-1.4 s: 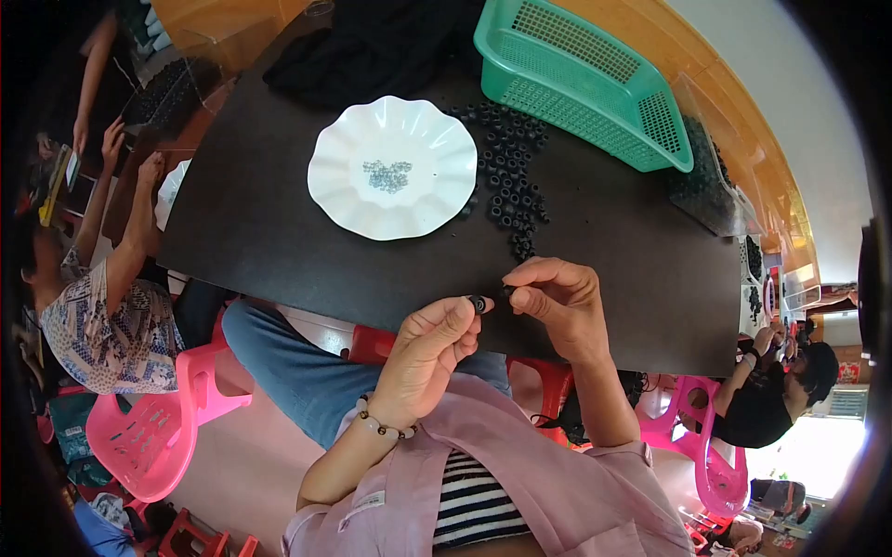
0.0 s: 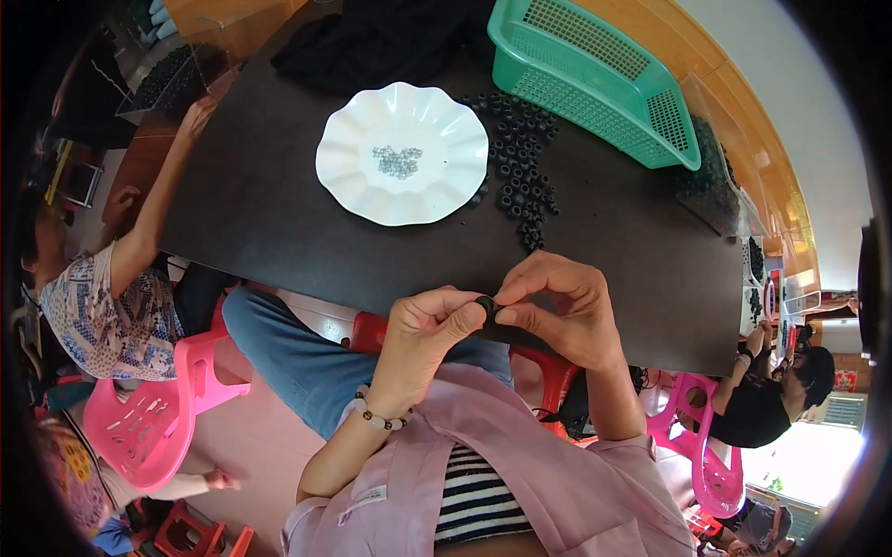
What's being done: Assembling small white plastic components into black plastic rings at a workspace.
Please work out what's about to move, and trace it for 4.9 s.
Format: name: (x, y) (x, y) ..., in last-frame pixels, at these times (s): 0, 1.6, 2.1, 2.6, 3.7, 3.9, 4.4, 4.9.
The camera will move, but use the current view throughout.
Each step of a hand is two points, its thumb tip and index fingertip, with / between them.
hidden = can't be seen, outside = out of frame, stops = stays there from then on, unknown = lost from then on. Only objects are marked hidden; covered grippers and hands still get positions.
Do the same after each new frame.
black plastic ring: (485, 306) (490, 335) (468, 304) (471, 303) (555, 271) (652, 215) hidden hidden
left hand: (475, 307)/(487, 302) (488, 343)/(484, 347) (462, 310)/(470, 303) (461, 308)/(472, 301) (450, 303)/(476, 318) (444, 302)/(469, 319) (438, 298)/(463, 315) (445, 301)/(467, 315)
right hand: (503, 316)/(505, 298) (497, 346)/(478, 322) (483, 344)/(467, 287) (477, 332)/(472, 288) (559, 283)/(550, 260) (661, 218)/(648, 205) (728, 182)/(732, 186) (709, 145)/(710, 142)

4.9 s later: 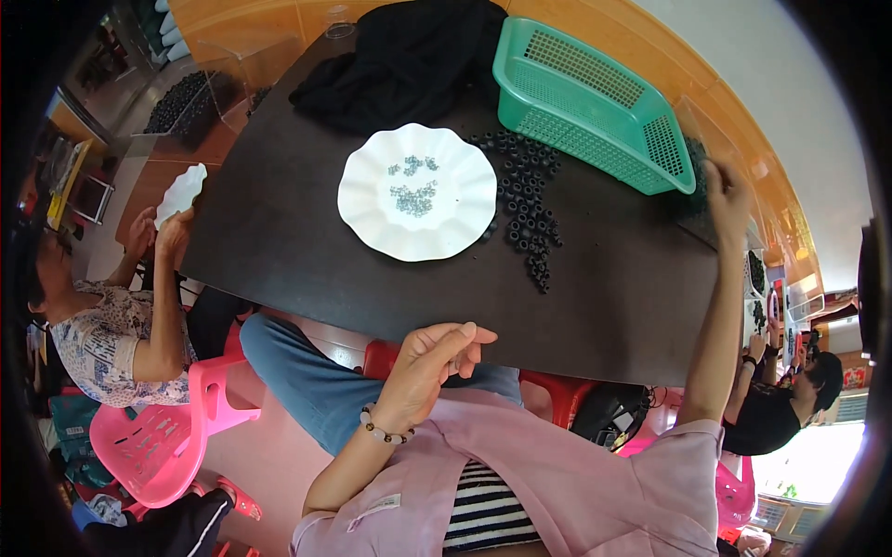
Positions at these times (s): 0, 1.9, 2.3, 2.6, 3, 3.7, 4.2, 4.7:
black plastic ring: hidden hidden hidden hidden hidden (466, 325) (380, 324) (332, 328)
left hand: (469, 327)/(489, 339) (460, 331)/(481, 345) (459, 330)/(479, 343) (461, 331)/(483, 342) (458, 323)/(482, 336) (452, 322)/(476, 329) (375, 326)/(390, 317) (325, 329)/(341, 320)
right hand: (708, 167)/(709, 164) (542, 291)/(557, 280) (536, 259)/(547, 249) (521, 249)/(532, 237) (519, 243)/(528, 231) (472, 335)/(473, 312) (452, 278)/(449, 256) (525, 293)/(523, 283)

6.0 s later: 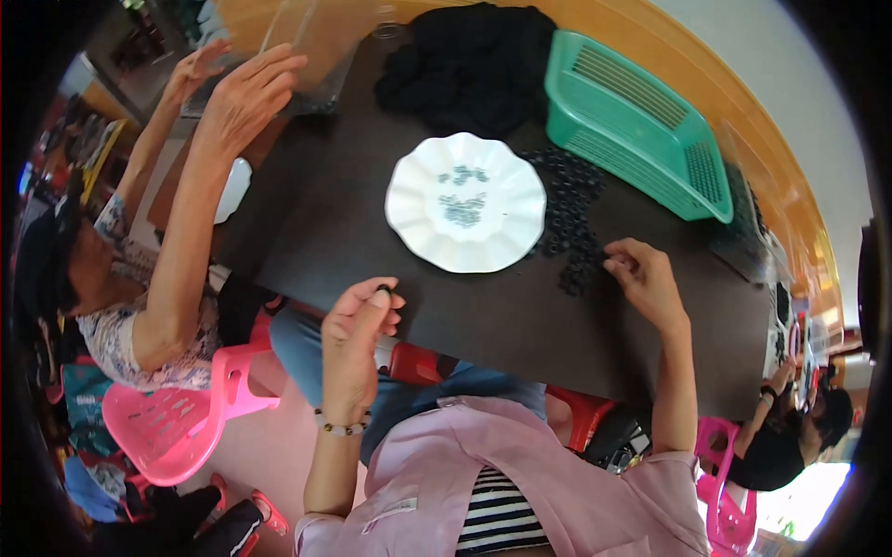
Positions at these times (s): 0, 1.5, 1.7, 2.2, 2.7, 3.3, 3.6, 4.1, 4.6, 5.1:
black plastic ring: (383, 291) (471, 355) (462, 361) (451, 343) (423, 336) (430, 338) (433, 348) (427, 368) (438, 372) (463, 329)
left hand: (378, 293)/(389, 283) (436, 343)/(468, 358) (439, 353)/(470, 354) (437, 342)/(464, 344) (409, 331)/(432, 339) (412, 334)/(440, 339) (417, 345)/(444, 343) (411, 366)/(439, 366) (424, 371)/(448, 369) (456, 250)/(463, 243)
right hand: (612, 264)/(611, 252) (467, 372)/(465, 344) (461, 379)/(458, 352) (488, 331)/(476, 294) (638, 210)/(636, 205) (618, 240)/(598, 235) (545, 201)/(530, 192) (447, 205)/(440, 199) (450, 230)/(444, 221) (485, 244)/(481, 239)

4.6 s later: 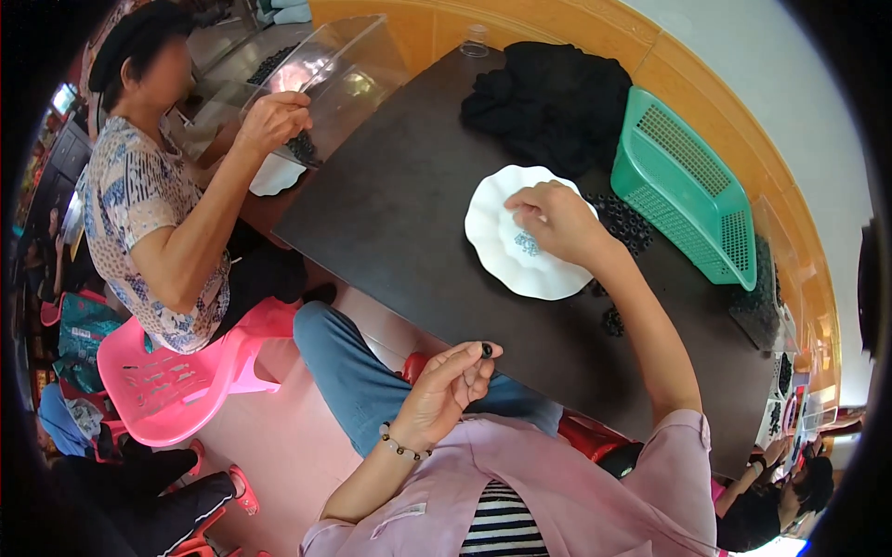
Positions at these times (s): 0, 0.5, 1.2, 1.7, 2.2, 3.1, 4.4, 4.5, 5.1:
black plastic ring: (486, 350) (517, 315) (548, 276) (540, 299) (531, 305) (518, 304) (568, 398) (565, 403) (566, 412)
small whitish component: hidden hidden hidden (543, 302) (535, 308) hidden (574, 400) (571, 405) (568, 412)
left hand: (473, 344)/(496, 349) (526, 237)/(528, 237) (547, 279)/(548, 272) (532, 296)/(539, 297) (523, 303)/(530, 301) (524, 309)/(525, 297) (561, 397)/(573, 394) (560, 404)/(571, 398) (560, 413)/(567, 407)
right hand: (524, 217)/(519, 209) (551, 240)/(547, 237) (560, 280)/(554, 276) (549, 303)/(546, 295) (544, 310)/(540, 302) (550, 305)/(547, 299) (581, 399)/(586, 394) (580, 405)/(584, 401) (581, 412)/(584, 408)

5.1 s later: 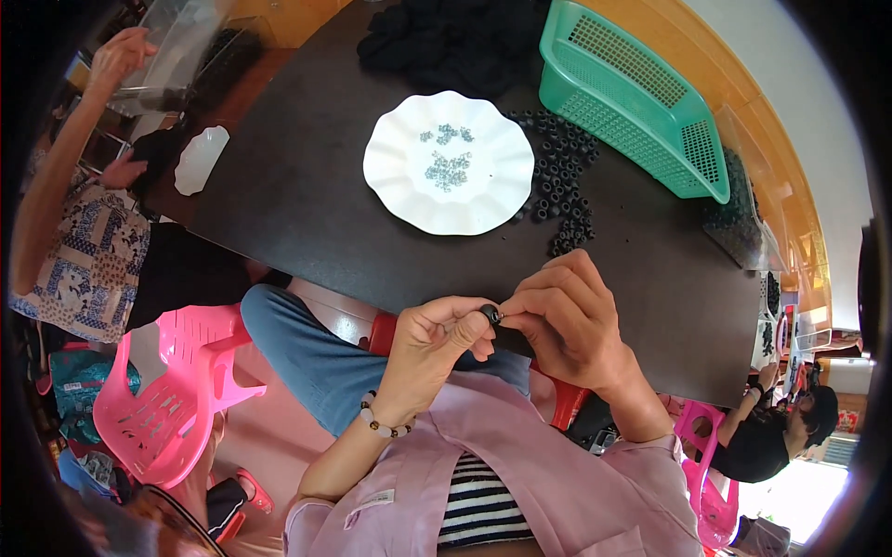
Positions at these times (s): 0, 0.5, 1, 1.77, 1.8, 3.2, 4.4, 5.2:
black plastic ring: (489, 315) (511, 365) (501, 363) (478, 361) (476, 362) (456, 365) (451, 379) (446, 386)
small whitish component: (492, 315) (498, 340) (503, 363) (479, 363) (477, 364) (458, 366) hidden hidden
small black plastic insert: hidden hidden hidden hidden hidden (490, 370) (464, 383) hidden
left hand: (480, 318)/(493, 307) (504, 369)/(517, 358) (492, 366)/(512, 360) (466, 362)/(487, 357) (466, 363)/(488, 357) (441, 364)/(465, 361) (443, 385)/(456, 371) (427, 386)/(439, 401)
right hand: (515, 314)/(517, 305) (519, 373)/(521, 346) (616, 268)/(614, 259) (559, 283)/(564, 275) (559, 283)/(564, 276) (491, 384)/(499, 357) (468, 395)/(471, 376) (456, 414)/(431, 373)

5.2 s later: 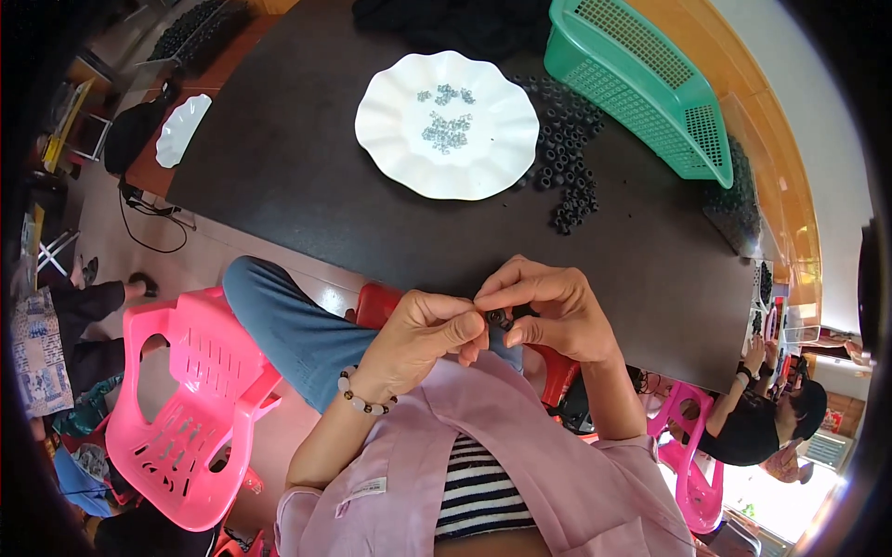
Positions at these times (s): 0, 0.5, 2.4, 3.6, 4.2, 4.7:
left hand: (479, 316)/(488, 336) (483, 322)/(493, 336) (480, 304)/(499, 310) (504, 283)/(527, 295) (495, 294)/(516, 306) (492, 298)/(512, 308)
right hand: (504, 345)/(484, 303) (495, 349)/(485, 311) (497, 322)/(500, 293) (755, 200)/(761, 203) (739, 178)/(740, 168) (636, 200)/(634, 185)

